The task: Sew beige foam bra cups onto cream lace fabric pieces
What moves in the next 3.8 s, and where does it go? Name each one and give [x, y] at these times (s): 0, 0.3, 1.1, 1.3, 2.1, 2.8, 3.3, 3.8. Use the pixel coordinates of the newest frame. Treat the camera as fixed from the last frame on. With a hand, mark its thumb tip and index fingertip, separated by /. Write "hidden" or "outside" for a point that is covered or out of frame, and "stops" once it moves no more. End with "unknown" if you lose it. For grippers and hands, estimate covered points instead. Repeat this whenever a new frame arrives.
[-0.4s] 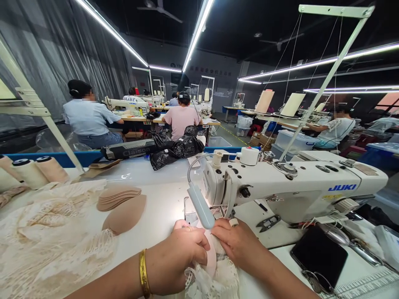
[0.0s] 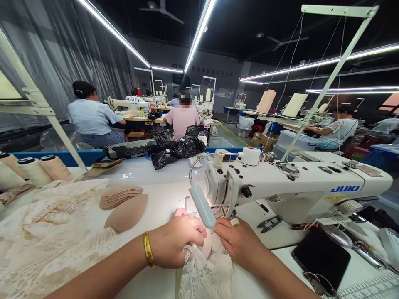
beige foam cup with cream lace: [207, 253] [208, 250] [203, 243] [204, 243] [206, 242] [206, 239] [203, 231] [203, 232]
left hand: [186, 255]/[194, 259] [179, 255]/[190, 257] [193, 244]/[200, 247] [186, 243]/[200, 244] [190, 278]/[199, 246] [195, 240]/[204, 244] [191, 232]/[201, 236] [191, 234]/[201, 234]
right hand: [225, 233]/[213, 236] [227, 238]/[221, 249] [227, 223]/[218, 225] [227, 224]/[219, 227] [229, 227]/[225, 234] [218, 235]/[209, 232] [219, 231]/[209, 225] [224, 223]/[219, 225]

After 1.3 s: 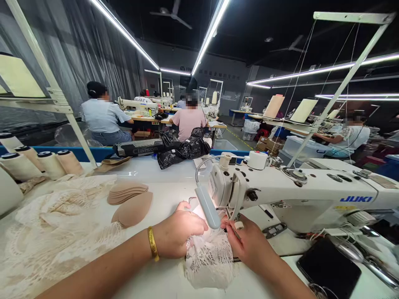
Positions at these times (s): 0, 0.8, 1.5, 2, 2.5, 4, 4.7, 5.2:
beige foam cup with cream lace: [208, 243] [210, 241] [209, 240] [206, 231] [206, 231] [205, 231] [197, 205] [195, 204]
left hand: [189, 243]/[203, 244] [192, 277]/[202, 247] [197, 241]/[206, 244] [194, 232]/[204, 236] [194, 234]/[203, 235] [208, 258]/[199, 255] unknown
right hand: [231, 226]/[222, 229] [232, 229]/[228, 237] [221, 237]/[211, 233] [222, 233]/[212, 226] [227, 226]/[223, 227] [220, 246]/[215, 253] [220, 232]/[212, 229] [220, 241]/[213, 234]

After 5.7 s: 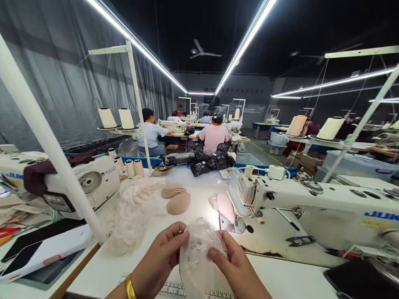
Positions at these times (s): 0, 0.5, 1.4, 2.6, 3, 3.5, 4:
cream lace piece: [202, 257] [207, 261] [213, 254] [224, 231] [229, 233] stops
beige foam bra cup: [178, 203] [178, 203] hidden [222, 237] hidden hidden hidden
left hand: [191, 232]/[191, 238] [202, 231]/[197, 234] unknown
right hand: [212, 248]/[207, 242] [220, 234]/[218, 250] [221, 222]/[222, 233] [236, 232]/[230, 240] [243, 238]/[235, 243] [246, 239]/[234, 241] [246, 236]/[235, 235]

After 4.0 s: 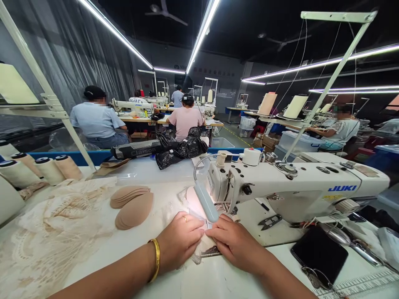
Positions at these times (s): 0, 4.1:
cream lace piece: [203, 239] outside
left hand: [199, 237]/[205, 239] outside
right hand: [219, 238]/[207, 240] [218, 265]/[214, 260]

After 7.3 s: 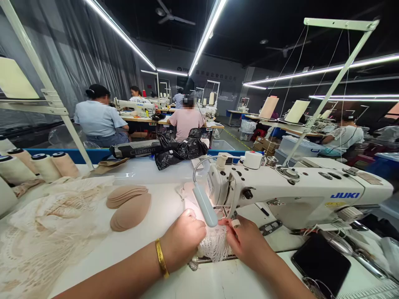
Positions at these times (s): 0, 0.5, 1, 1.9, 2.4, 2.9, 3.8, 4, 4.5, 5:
cream lace piece: [213, 241] [202, 242] [205, 238] [209, 234] [209, 234] [209, 235] [201, 224] [198, 215] [195, 222] [187, 225]
beige foam bra cup: [209, 233] [202, 237] [206, 243] [209, 238] [210, 237] [210, 236] [201, 222] [197, 212] [195, 211] hidden
left hand: [199, 237]/[200, 245] [192, 262]/[203, 253] [188, 247]/[202, 242] unknown
right hand: [231, 228]/[220, 224] [214, 244]/[205, 243] [225, 237]/[209, 234] [226, 233]/[209, 227] [227, 223]/[217, 222] [226, 223]/[217, 222] [221, 236]/[213, 240] [219, 235]/[212, 239] stops

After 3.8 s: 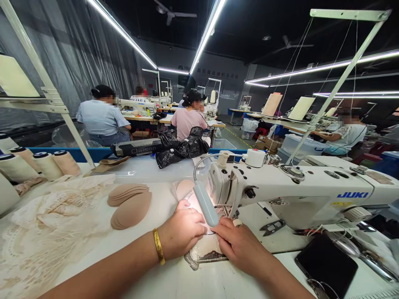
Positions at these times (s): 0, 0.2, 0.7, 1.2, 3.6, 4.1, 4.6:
beige foam cup with cream lace: [185, 189] [185, 189] [185, 189] [185, 189] hidden [151, 278] [102, 286]
cream lace piece: [203, 223] [199, 214] [196, 221] [188, 224] outside outside [122, 291]
beige foam bra cup: [202, 221] [198, 211] [196, 210] hidden hidden hidden [121, 288]
black thread snips: [272, 227] [272, 227] [272, 227] [272, 227] [274, 233] outside [252, 247]
right hand: [223, 236]/[214, 240] [221, 235]/[213, 238] [220, 235]/[213, 236] [221, 236]/[212, 236] [281, 236]/[267, 235] [181, 298]/outside [251, 252]/[248, 245]

